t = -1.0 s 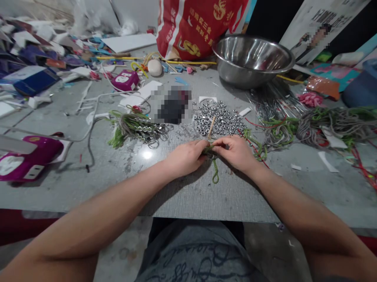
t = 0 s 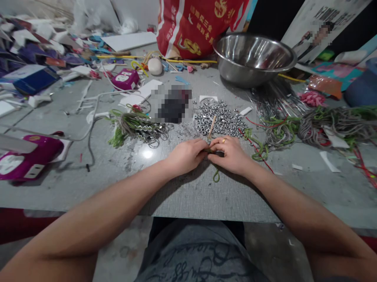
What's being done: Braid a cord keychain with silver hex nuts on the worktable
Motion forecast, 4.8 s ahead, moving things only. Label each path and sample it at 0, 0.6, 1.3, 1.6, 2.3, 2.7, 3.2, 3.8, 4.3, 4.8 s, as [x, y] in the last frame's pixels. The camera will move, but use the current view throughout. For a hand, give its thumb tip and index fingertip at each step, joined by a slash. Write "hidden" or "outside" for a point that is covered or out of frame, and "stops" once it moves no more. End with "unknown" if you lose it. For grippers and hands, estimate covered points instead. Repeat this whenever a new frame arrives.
left hand: [205, 152]/[207, 153] [205, 158]/[206, 158] [202, 160]/[204, 162] [201, 162]/[203, 164] [196, 173]/[195, 176] [204, 174]/[193, 172] [209, 151]/[212, 139] [213, 161]/[206, 138] [206, 168]/[189, 136] [207, 157]/[209, 143]
right hand: [208, 156]/[209, 156] [211, 151]/[211, 157] [213, 150]/[211, 150] [210, 157]/[209, 143] [212, 166]/[220, 138] [214, 170]/[221, 136] [217, 155]/[211, 138] [215, 157]/[218, 140] [217, 160]/[235, 137] [222, 152]/[214, 145]

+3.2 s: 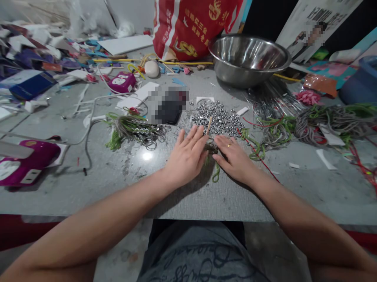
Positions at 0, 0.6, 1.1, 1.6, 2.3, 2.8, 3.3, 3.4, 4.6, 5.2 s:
left hand: [206, 152]/[210, 140] [211, 162]/[203, 139] [204, 169]/[187, 138] [205, 158]/[207, 143] [191, 151]/[196, 156] [195, 151]/[195, 152] [198, 154]/[197, 155] [198, 156]/[195, 157] [197, 158]/[195, 159] [194, 165]/[190, 169]
right hand: [215, 155]/[209, 139] [212, 158]/[215, 141] [215, 160]/[233, 137] [219, 153]/[211, 146] [219, 149]/[217, 153] [219, 151]/[217, 152] [214, 157]/[215, 158] [215, 159]/[216, 162] [215, 157]/[215, 160] [216, 158]/[218, 162]

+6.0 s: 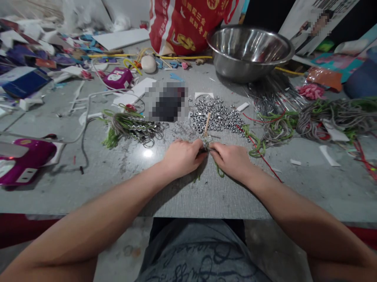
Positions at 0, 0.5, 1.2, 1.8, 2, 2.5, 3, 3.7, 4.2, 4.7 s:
left hand: [202, 153]/[198, 149] [202, 153]/[199, 150] [198, 157]/[195, 158] [189, 146]/[193, 145] [184, 141]/[191, 141] [185, 138]/[192, 139] [188, 140]/[193, 141] stops
right hand: [211, 152]/[210, 150] [212, 153]/[211, 154] [214, 155]/[214, 155] [224, 146]/[218, 146] [230, 145]/[219, 144] [232, 133]/[224, 133] [220, 127]/[215, 127] [220, 124]/[220, 127] [221, 124]/[219, 127] [222, 118]/[220, 122]

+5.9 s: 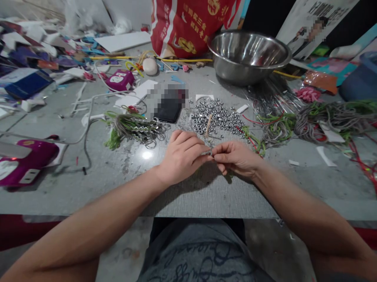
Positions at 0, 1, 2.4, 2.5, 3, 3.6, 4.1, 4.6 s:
left hand: [211, 154]/[207, 151] [211, 155]/[212, 152] [201, 155]/[206, 151] [201, 156]/[207, 151] [200, 154]/[201, 155] [199, 157]/[202, 157] [198, 157]/[206, 159] [190, 142]/[195, 144]
right hand: [214, 157]/[213, 158] [210, 155]/[211, 157] [213, 150]/[211, 149] [212, 151]/[210, 149] [214, 150]/[213, 149] [207, 157]/[210, 159] [207, 157]/[212, 159] [230, 144]/[231, 146]

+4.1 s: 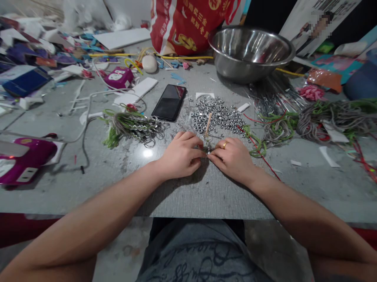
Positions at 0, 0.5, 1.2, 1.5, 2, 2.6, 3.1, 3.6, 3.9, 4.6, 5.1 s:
left hand: [198, 157]/[206, 158] [189, 141]/[194, 144] [205, 147]/[206, 144] [214, 157]/[212, 151] [209, 150]/[203, 158] [208, 149]/[204, 155] [203, 148]/[203, 146] [209, 150]/[206, 152] [208, 151]/[206, 154] [208, 150]/[204, 155] [210, 154]/[203, 158]
right hand: [207, 156]/[212, 159] [231, 143]/[232, 146] [224, 142]/[229, 143] [222, 142]/[225, 145] [216, 154]/[204, 147] [213, 151]/[208, 153] [217, 147]/[214, 148] [213, 153]/[210, 156] [213, 153]/[210, 156] [212, 153]/[209, 154] [213, 154]/[213, 155]

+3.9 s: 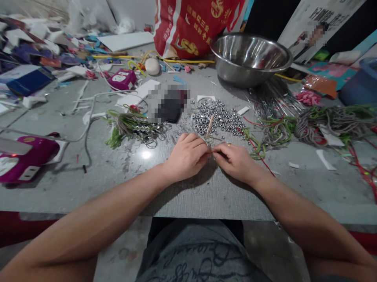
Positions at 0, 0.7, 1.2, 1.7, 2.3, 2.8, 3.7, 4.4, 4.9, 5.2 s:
left hand: [209, 153]/[207, 155] [209, 152]/[205, 156] [211, 155]/[204, 159] [203, 156]/[205, 156] [206, 156]/[206, 155] [205, 155]/[204, 158] [181, 158]/[179, 160] [175, 160]/[173, 162] [177, 143]/[177, 145] [173, 144]/[171, 146]
right hand: [214, 154]/[211, 157] [212, 154]/[210, 155] [214, 155]/[213, 157] [217, 157]/[219, 159] [213, 155]/[213, 157] [211, 159]/[211, 155] [212, 159]/[212, 158] [222, 162]/[229, 164] [214, 159]/[212, 158] [212, 160]/[210, 159]

